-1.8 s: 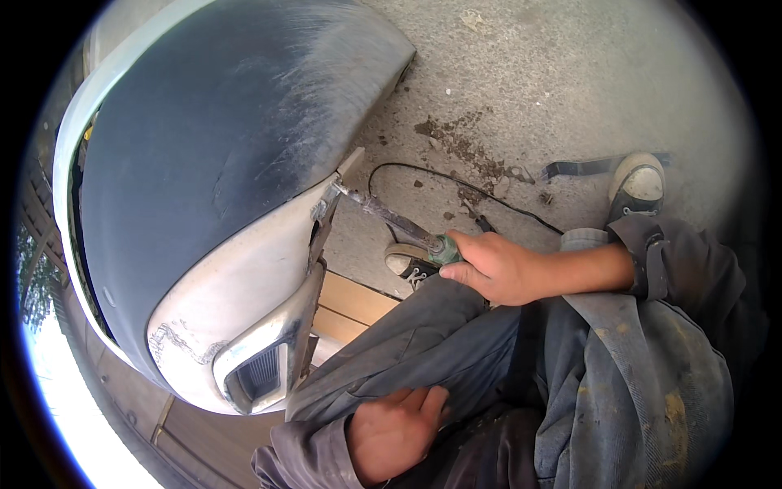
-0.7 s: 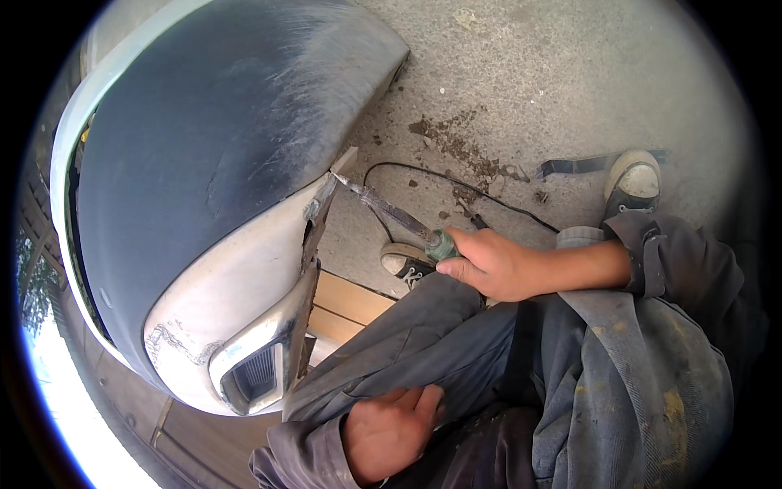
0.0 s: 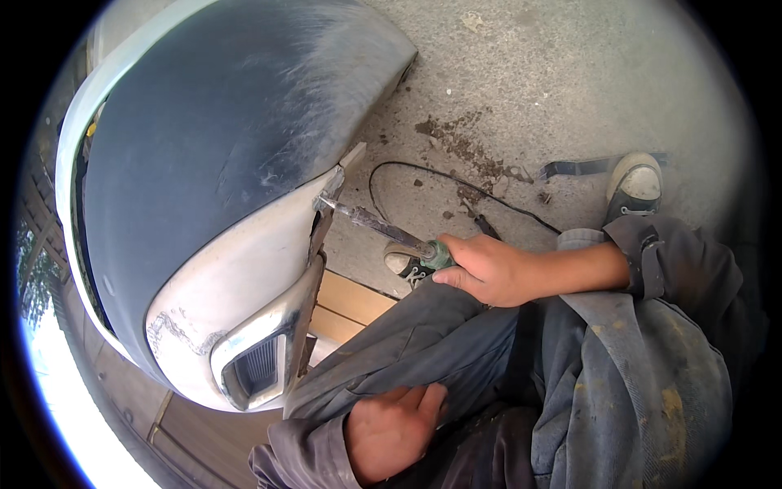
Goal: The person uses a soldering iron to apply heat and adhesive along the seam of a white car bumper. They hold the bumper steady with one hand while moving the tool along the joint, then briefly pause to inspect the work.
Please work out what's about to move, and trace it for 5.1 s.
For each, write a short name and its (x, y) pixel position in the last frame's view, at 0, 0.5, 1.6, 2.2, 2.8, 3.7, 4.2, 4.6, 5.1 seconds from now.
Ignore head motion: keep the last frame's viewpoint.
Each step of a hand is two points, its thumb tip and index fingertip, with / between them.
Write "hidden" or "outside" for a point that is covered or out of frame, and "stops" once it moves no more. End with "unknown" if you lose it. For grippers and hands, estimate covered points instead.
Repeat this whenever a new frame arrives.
soldering iron with green handle: (401, 236) (407, 231) (399, 236) (403, 237) (401, 236) (437, 183) (425, 253) stops
right hand: (436, 277)/(436, 249) (438, 274)/(440, 250) (430, 276)/(430, 246) (434, 278)/(434, 250) (431, 275)/(429, 245) (471, 249)/(477, 222) (473, 293)/(494, 271) stops

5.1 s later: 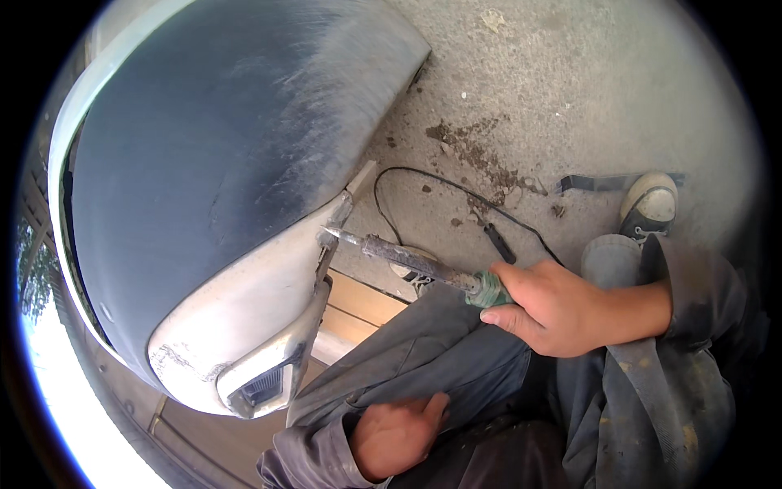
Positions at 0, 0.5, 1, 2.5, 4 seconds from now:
soldering iron with green handle: (437, 271) (432, 271) (428, 270) (409, 246) (401, 230)

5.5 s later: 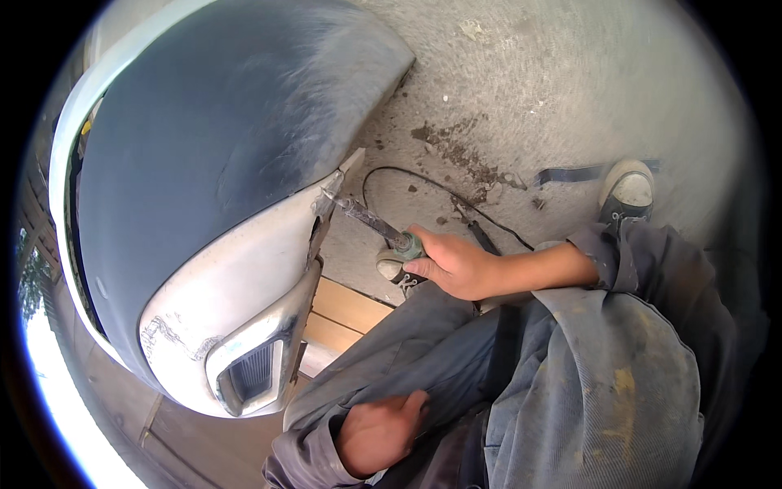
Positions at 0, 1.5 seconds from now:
soldering iron with green handle: (385, 229) (475, 244)
left hand: (423, 416)/(418, 405) (474, 423)/(467, 413)
right hand: (406, 268)/(410, 241) (530, 272)/(544, 234)

